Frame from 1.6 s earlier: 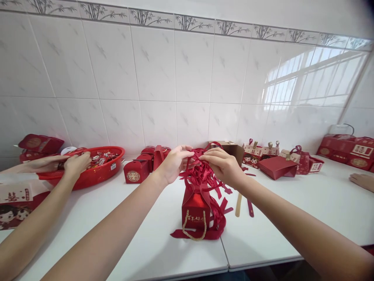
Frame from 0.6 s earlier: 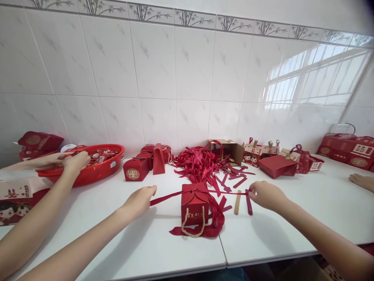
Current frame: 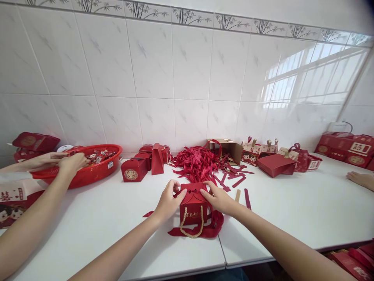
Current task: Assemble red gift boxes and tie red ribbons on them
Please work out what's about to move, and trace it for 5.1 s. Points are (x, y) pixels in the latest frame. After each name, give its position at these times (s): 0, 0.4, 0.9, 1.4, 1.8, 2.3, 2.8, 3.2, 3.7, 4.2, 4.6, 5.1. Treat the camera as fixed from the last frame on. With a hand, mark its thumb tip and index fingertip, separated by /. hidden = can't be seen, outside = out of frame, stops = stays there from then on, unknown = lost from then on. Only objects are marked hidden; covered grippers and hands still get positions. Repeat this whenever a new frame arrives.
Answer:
red gift box with gold rope handles: (193, 205) (193, 205) (194, 206) (197, 216) (195, 215) (193, 209) (191, 209) (191, 209) (195, 199) (264, 187) (303, 180) (303, 180)
red satin bow ribbon: (193, 191) (193, 192) (194, 194) (196, 190) (195, 190) (193, 191) (193, 190) (192, 193) (195, 182) (261, 175) (305, 170) (305, 170)
long red satin ribbon: (200, 232) (200, 232) (200, 232) (200, 232) (200, 232) (200, 232) (200, 232) (200, 232) (200, 232) (204, 227) (204, 217) (199, 212)
left hand: (185, 189)/(180, 189) (185, 190)/(180, 191) (176, 205)/(173, 204) (194, 191)/(199, 191) (191, 193)/(201, 194) (183, 195)/(184, 196) (188, 184)/(185, 195) (180, 191)/(176, 200) (173, 187)/(170, 175) (189, 227)/(195, 227) (188, 212)/(190, 217) (171, 188)/(169, 184)
right hand: (201, 189)/(202, 184) (200, 191)/(199, 183) (214, 193)/(218, 201) (194, 192)/(200, 199) (199, 198)/(203, 198) (207, 194)/(212, 195) (208, 191)/(212, 195) (209, 195)/(213, 198) (204, 199)/(203, 178) unknown

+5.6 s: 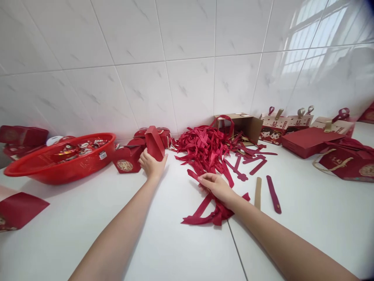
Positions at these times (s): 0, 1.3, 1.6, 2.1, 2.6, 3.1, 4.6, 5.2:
plain red triangular gift box: (155, 144) (166, 151) (167, 153) (184, 166) (180, 167) (174, 169) (186, 166) (193, 90)
dark red leather strap: (273, 194) (273, 194) (283, 196) (281, 240) (257, 221) hidden hidden hidden
left hand: (166, 155)/(148, 149) (170, 164)/(155, 152) (172, 165)/(156, 153) (184, 180)/(172, 164) unknown
right hand: (197, 177)/(200, 182) (288, 182)/(284, 177) (280, 225)/(272, 204) outside/(280, 266) (267, 214)/(261, 205) (200, 199)/(190, 204) (202, 169)/(198, 170) unknown

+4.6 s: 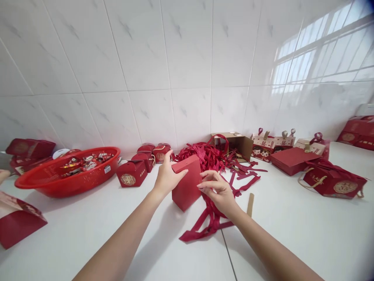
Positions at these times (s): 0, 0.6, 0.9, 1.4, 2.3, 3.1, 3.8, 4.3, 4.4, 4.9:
plain red triangular gift box: (188, 182) (200, 144) (193, 155) (196, 166) (215, 162) (198, 168) (223, 167) (225, 165) (225, 165) (222, 163)
dark red leather strap: hidden (212, 164) (207, 170) (209, 173) (218, 141) (173, 170) (198, 169) (198, 169) (199, 168) (201, 175)
left hand: (187, 168)/(171, 147) (197, 145)/(159, 108) (181, 138)/(178, 140) (191, 141)/(191, 146) (218, 158)/(194, 135) (170, 142)/(154, 128) (195, 160)/(212, 155) (198, 162)/(215, 157) (199, 162)/(215, 157) (199, 167)/(219, 168)
right hand: (202, 185)/(198, 186) (215, 153)/(210, 152) (203, 152)/(197, 150) (204, 154)/(197, 152) (214, 139)/(230, 152) (200, 177)/(204, 180) (211, 172)/(219, 174) (213, 171)/(221, 167) (213, 171)/(222, 170) (215, 168)/(221, 164)

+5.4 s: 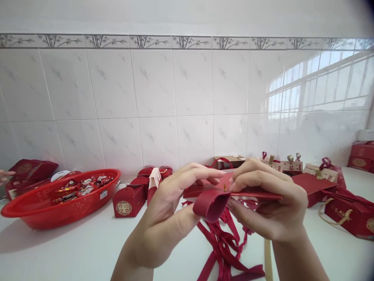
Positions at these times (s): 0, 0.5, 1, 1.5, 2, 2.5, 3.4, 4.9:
plain red triangular gift box: (237, 191) (232, 189) (229, 182) (227, 182) (223, 182) (202, 213) (200, 211) (307, 208)
dark red leather strap: (210, 205) (209, 207) (202, 199) (201, 195) (200, 187) (197, 162) (200, 163) (315, 180)
left hand: (207, 203)/(229, 179) (215, 202)/(230, 191) (215, 191)/(227, 188) (216, 190)/(228, 190) (216, 184)/(226, 185) (207, 167)/(209, 168) (209, 169)/(210, 168) (184, 171)/(183, 176)
right hand: (230, 196)/(234, 196) (229, 195)/(235, 195) (226, 185)/(234, 181) (227, 183)/(221, 177) (223, 182)/(223, 182) (205, 177)/(205, 171) (204, 176)/(205, 172) (226, 209)/(227, 206)

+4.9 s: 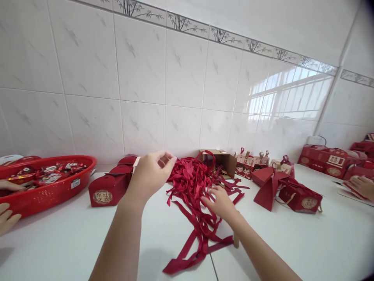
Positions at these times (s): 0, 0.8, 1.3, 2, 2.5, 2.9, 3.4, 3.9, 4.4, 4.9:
red satin ribbon strip: hidden (210, 184) (204, 181) (203, 179) (233, 197) (227, 193) (220, 197) (210, 203) stops
small red gift box with gold emblem: (108, 190) (108, 190) (108, 190) (108, 190) (108, 190) (111, 188) (118, 203) (181, 212) (186, 212) (187, 213)
left hand: (175, 160)/(173, 165) (205, 189)/(202, 191) (184, 165)/(175, 172) (176, 157)/(164, 168) (135, 159)/(132, 162) (114, 183)/(94, 185) (114, 197)/(101, 193) (170, 207)/(171, 190) (178, 224)/(177, 197) (179, 229)/(178, 199)
right hand: (208, 196)/(208, 194) (219, 182)/(221, 182) (221, 188)/(222, 189) (236, 194)/(232, 198) (243, 188)/(243, 189) (235, 185)/(235, 185) unknown

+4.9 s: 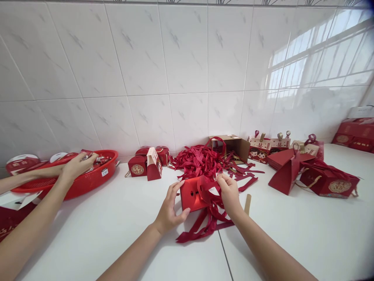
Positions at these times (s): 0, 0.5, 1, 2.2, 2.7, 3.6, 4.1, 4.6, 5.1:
red satin ribbon strip: (213, 187) (213, 187) (213, 187) (210, 190) (209, 189) (209, 188) (212, 186) (207, 178) (197, 164)
small red gift box with gold emblem: (193, 194) (194, 195) (194, 195) (195, 196) (194, 196) (197, 200) (196, 199) (201, 194) (200, 190)
left hand: (186, 208)/(184, 182) (187, 208)/(185, 182) (188, 208)/(185, 183) (189, 210)/(185, 184) (190, 210)/(185, 184) (191, 216)/(188, 187) (191, 214)/(193, 185) (205, 181)/(206, 188) (194, 155)/(193, 166)
right hand: (218, 178)/(222, 187) (218, 178)/(224, 187) (218, 178)/(223, 187) (210, 184)/(215, 187) (206, 191)/(201, 185) (210, 196)/(204, 186) (207, 191)/(208, 184) (207, 185)/(213, 181) (198, 162)/(195, 166)

